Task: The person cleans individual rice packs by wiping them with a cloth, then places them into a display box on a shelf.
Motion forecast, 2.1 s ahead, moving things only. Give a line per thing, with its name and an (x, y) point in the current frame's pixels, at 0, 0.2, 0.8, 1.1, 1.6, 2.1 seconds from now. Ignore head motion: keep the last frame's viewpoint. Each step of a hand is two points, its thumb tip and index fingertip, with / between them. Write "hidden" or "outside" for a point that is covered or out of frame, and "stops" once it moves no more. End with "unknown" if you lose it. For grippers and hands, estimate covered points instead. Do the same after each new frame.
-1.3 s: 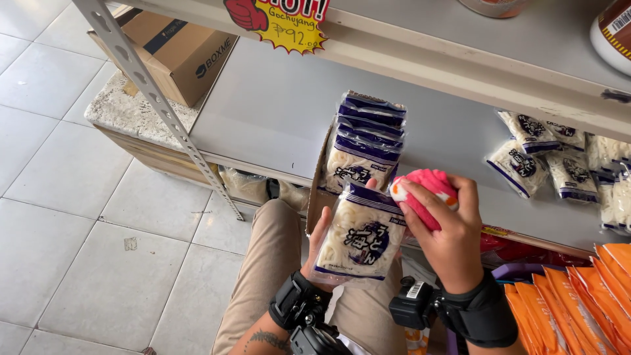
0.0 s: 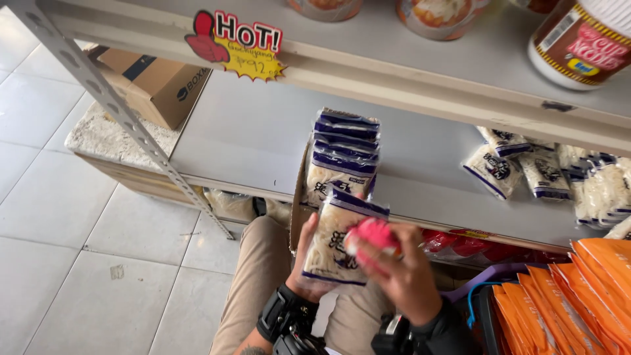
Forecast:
white and purple noodle pack: (342, 240) (350, 246) (391, 234) (353, 226) (361, 227) (355, 254)
pink and white cloth: (373, 242) (407, 205) (432, 233) (354, 283) (359, 271) (387, 226)
left hand: (312, 212)/(355, 203) (315, 215)/(361, 207) (367, 221)/(370, 194) (331, 201)/(372, 215) (335, 211)/(373, 219) (343, 222)/(378, 226)
right hand: (357, 263)/(355, 240) (387, 222)/(394, 195) (407, 251)/(426, 214) (349, 305)/(348, 278) (347, 297)/(339, 274) (372, 243)/(365, 220)

